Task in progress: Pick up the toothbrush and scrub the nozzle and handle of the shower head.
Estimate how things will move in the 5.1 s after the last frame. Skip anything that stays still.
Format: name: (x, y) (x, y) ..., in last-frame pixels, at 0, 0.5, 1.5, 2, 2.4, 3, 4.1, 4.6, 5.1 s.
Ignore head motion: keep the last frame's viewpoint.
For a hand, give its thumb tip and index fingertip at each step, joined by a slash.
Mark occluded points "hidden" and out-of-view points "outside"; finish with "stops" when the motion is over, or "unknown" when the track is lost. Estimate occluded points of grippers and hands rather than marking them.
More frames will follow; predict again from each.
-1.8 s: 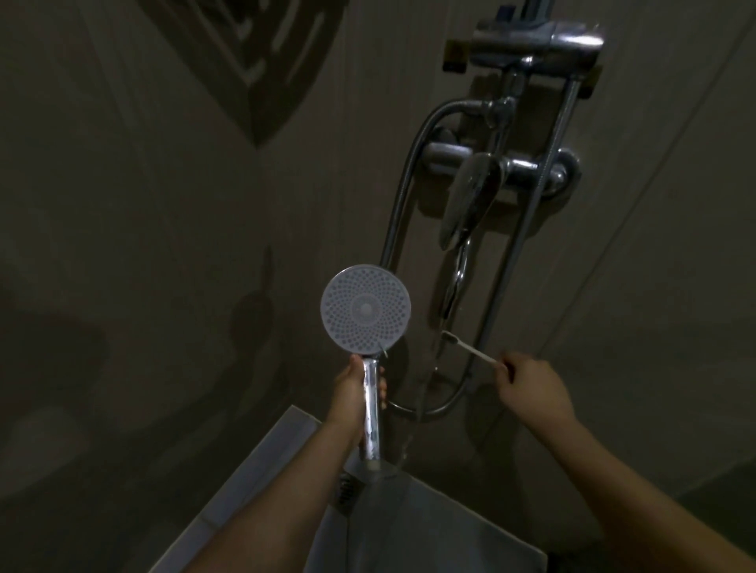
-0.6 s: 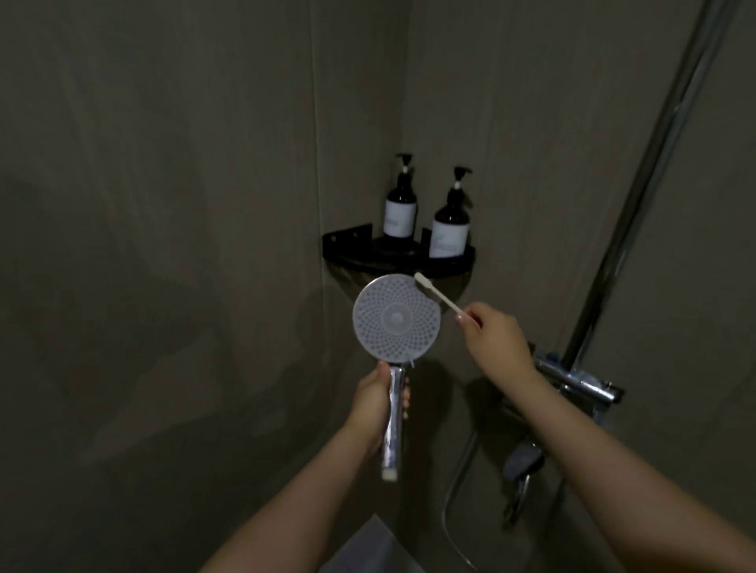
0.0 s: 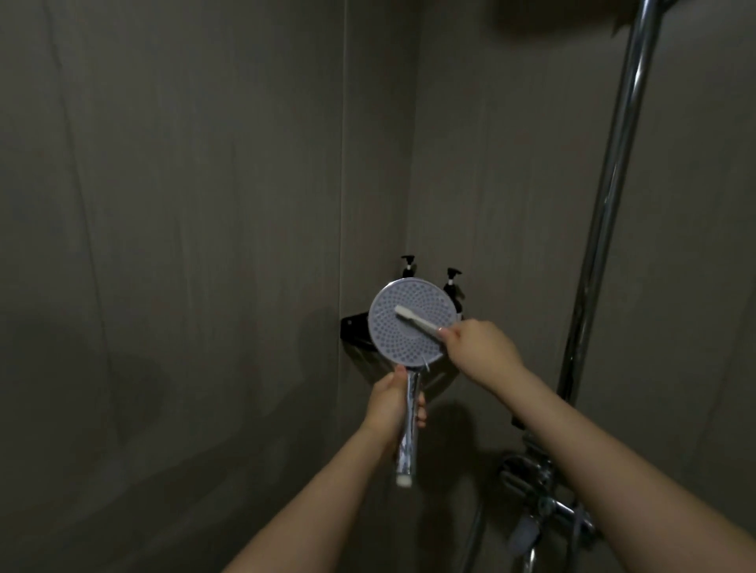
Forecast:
round chrome handheld shower head: (412, 341) (406, 331) (415, 300) (399, 293) (411, 291) (410, 298) (411, 277) (446, 177) (461, 106)
white toothbrush: (425, 325) (398, 312) (435, 251) (436, 276) (477, 271) (481, 272) (462, 295) (539, 96) (565, 25)
left hand: (403, 363)/(420, 381) (392, 353)/(408, 377) (398, 320)/(407, 347) (387, 318)/(401, 343) (395, 315)/(410, 343) (395, 320)/(409, 350) (403, 303)/(418, 331) (422, 214)/(426, 249) (429, 152)/(433, 189)
right hand: (443, 323)/(451, 354) (422, 309)/(431, 327) (455, 253)/(466, 274) (462, 286)/(466, 305) (494, 283)/(504, 304) (503, 282)/(506, 311) (478, 296)/(488, 314) (569, 98)/(573, 137) (607, 25)/(606, 77)

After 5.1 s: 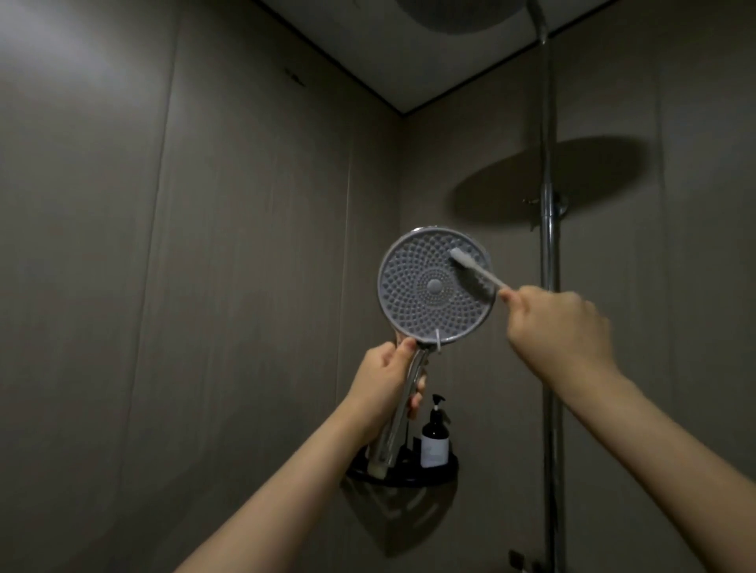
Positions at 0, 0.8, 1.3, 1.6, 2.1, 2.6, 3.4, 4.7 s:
round chrome handheld shower head: (431, 308) (421, 317) (430, 331) (423, 337) (433, 349) (436, 355) (438, 375) (431, 415)
white toothbrush: (486, 274) (451, 343) (452, 358) (460, 371) (452, 374) (458, 336) (435, 378) (483, 436)
left hand: (413, 335)/(417, 359) (408, 342)/(414, 367) (412, 358)/(417, 380) (408, 362)/(414, 386) (415, 374)/(421, 399) (421, 378)/(427, 404) (424, 402)/(429, 428) (417, 437)/(424, 461)
right hand: (505, 282)/(514, 297) (473, 342)/(484, 355) (472, 354)/(485, 364) (481, 368)/(493, 377) (468, 374)/(480, 386) (470, 338)/(481, 351) (449, 376)/(461, 388) (498, 433)/(507, 447)

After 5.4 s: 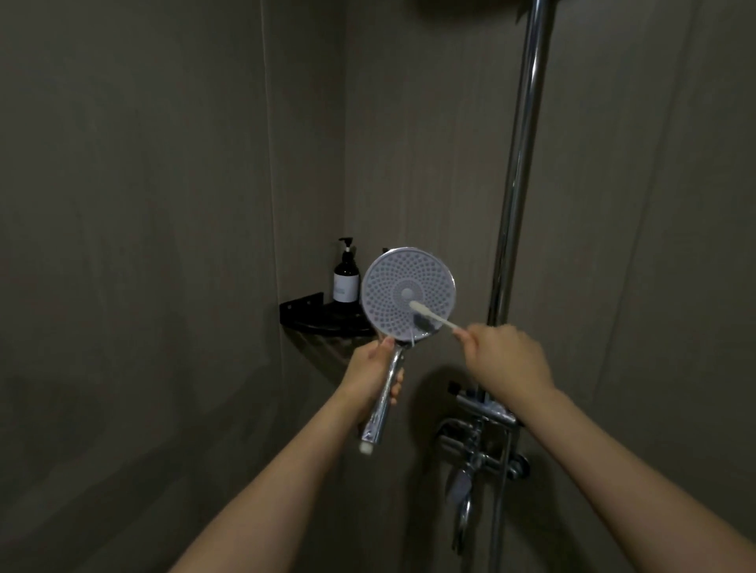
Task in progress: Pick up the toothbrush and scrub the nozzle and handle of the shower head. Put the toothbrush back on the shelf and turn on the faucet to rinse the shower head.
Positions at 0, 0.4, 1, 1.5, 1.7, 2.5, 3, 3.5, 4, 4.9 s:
round chrome handheld shower head: (405, 313) (355, 293) (292, 258) (289, 247) (292, 247) (302, 252) (337, 274) (375, 355) (385, 437) (405, 544)
white toothbrush: (442, 320) (433, 284) (342, 297) (329, 308) (325, 311) (328, 314) (328, 314) (328, 314) hidden hidden
chrome faucet lever: (459, 486) (459, 486) (459, 486) (459, 486) (459, 486) (459, 486) (459, 486) (459, 486) (459, 486) (462, 466)
left hand: (392, 334)/(400, 357) (346, 315)/(357, 335) (286, 275)/(296, 289) (283, 264)/(291, 277) (286, 263)/(294, 275) (296, 267)/(306, 280) (334, 295)/(346, 306) (375, 383)/(386, 389) (381, 468)/(388, 475) (415, 569)/outside
right hand: (462, 318)/(474, 332) (446, 288)/(449, 310) (354, 299)/(355, 303) (346, 304)/(347, 311) (339, 316)/(339, 315) (330, 297)/(334, 303) (354, 293)/(346, 296) (391, 374)/(385, 373) (425, 462)/(423, 475) (449, 484)/(448, 477)

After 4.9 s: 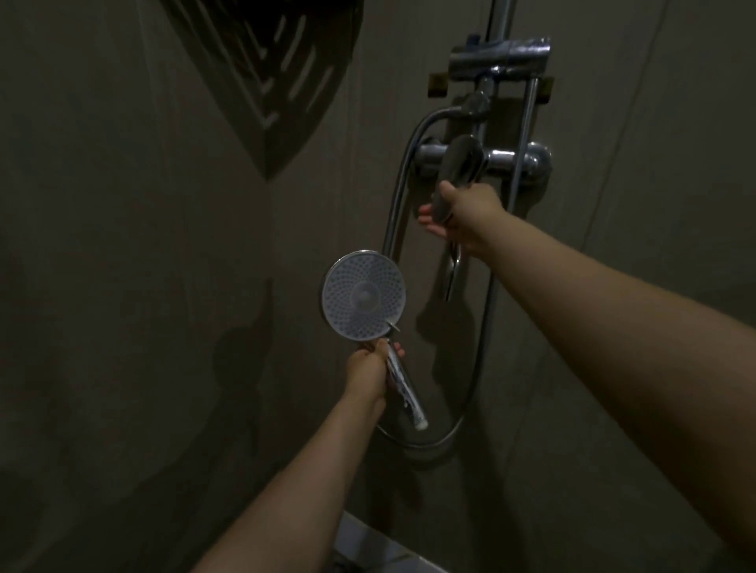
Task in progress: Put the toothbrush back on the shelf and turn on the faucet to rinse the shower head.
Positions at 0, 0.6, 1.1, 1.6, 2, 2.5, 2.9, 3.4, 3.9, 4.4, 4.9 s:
round chrome handheld shower head: (369, 312) (409, 328) (423, 329) (433, 340) (439, 348) (429, 346) (434, 360) (437, 340) (433, 353) (435, 370) (425, 363)
left hand: (384, 343)/(394, 344) (428, 357)/(434, 358) (442, 358)/(444, 359) (449, 373)/(452, 372) (448, 384)/(452, 383) (437, 379)/(440, 370) (421, 335)/(418, 326) (424, 374)/(421, 373) (414, 384)/(407, 390) (414, 390)/(400, 393) (403, 381)/(388, 381)
right hand: (440, 185)/(434, 196) (439, 186)/(431, 205) (439, 182)/(430, 202) (439, 182)/(431, 203) (444, 227)/(454, 252) (439, 336)/(443, 319) (433, 347)/(447, 314) (456, 310)/(460, 302) (446, 317)/(452, 321) (428, 347)/(449, 336) (449, 317)/(443, 320)

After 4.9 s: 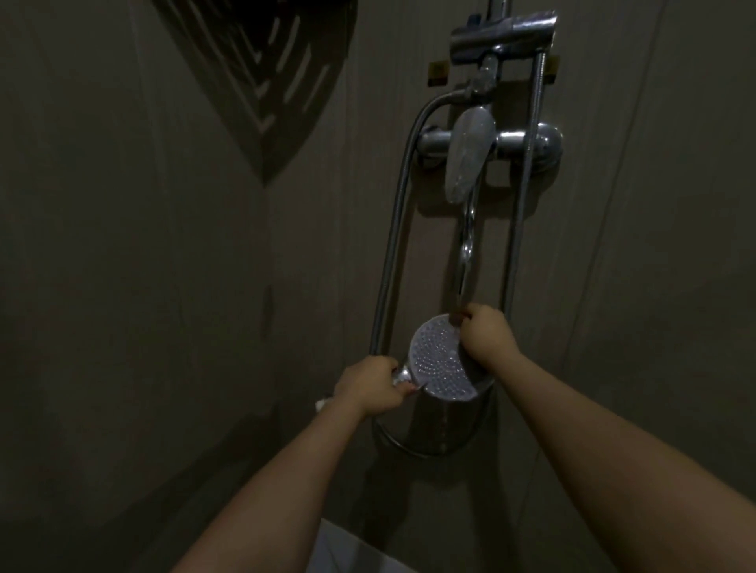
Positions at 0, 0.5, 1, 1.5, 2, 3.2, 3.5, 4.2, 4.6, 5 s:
round chrome handheld shower head: (439, 363) (428, 312) (446, 323) (449, 336) (469, 354) (381, 313) (404, 314) (458, 351) (425, 325) (436, 331)
left hand: (417, 384)/(400, 384) (429, 347)/(424, 355) (447, 365)/(452, 368) (454, 381)/(458, 377) (461, 389)/(459, 389) (428, 333)/(419, 322) (445, 344)/(447, 334) (443, 381)/(442, 379) (444, 357)/(445, 363) (446, 366)/(450, 374)
right hand: (462, 312)/(456, 316) (427, 339)/(438, 313) (452, 334)/(455, 315) (496, 282)/(482, 298) (472, 306)/(488, 307) (479, 367)/(480, 369) (478, 332)/(469, 344) (449, 306)/(461, 299) (456, 343)/(459, 321) (460, 308)/(462, 319)

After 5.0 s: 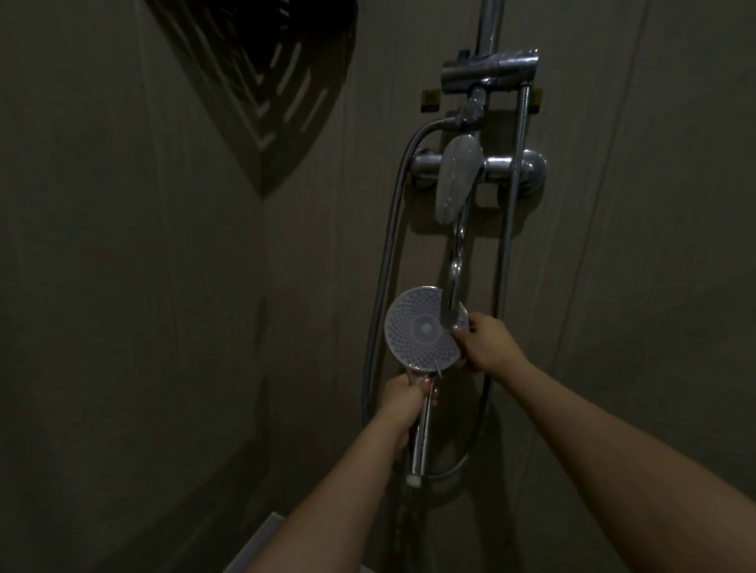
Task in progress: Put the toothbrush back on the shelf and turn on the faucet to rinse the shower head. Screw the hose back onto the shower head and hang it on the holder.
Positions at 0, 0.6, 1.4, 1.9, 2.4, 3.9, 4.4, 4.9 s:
round chrome handheld shower head: (426, 345) (418, 343) (402, 339) (349, 310) (327, 242) outside outside outside
metal shower hose: (435, 476) (435, 476) (435, 476) (435, 476) (435, 476) (435, 476) (443, 471) (453, 476)
left hand: (436, 380)/(440, 388) (419, 381)/(426, 384) (402, 372)/(406, 378) (363, 347)/(360, 343) (341, 282)/(331, 278) outside outside outside
right hand: (450, 323)/(452, 334) (455, 214)/(466, 238) (441, 233)/(447, 266) (375, 280)/(380, 262) (355, 201)/(357, 190) (537, 113)/(547, 79) (516, 133)/(506, 129) (519, 103)/(527, 81)

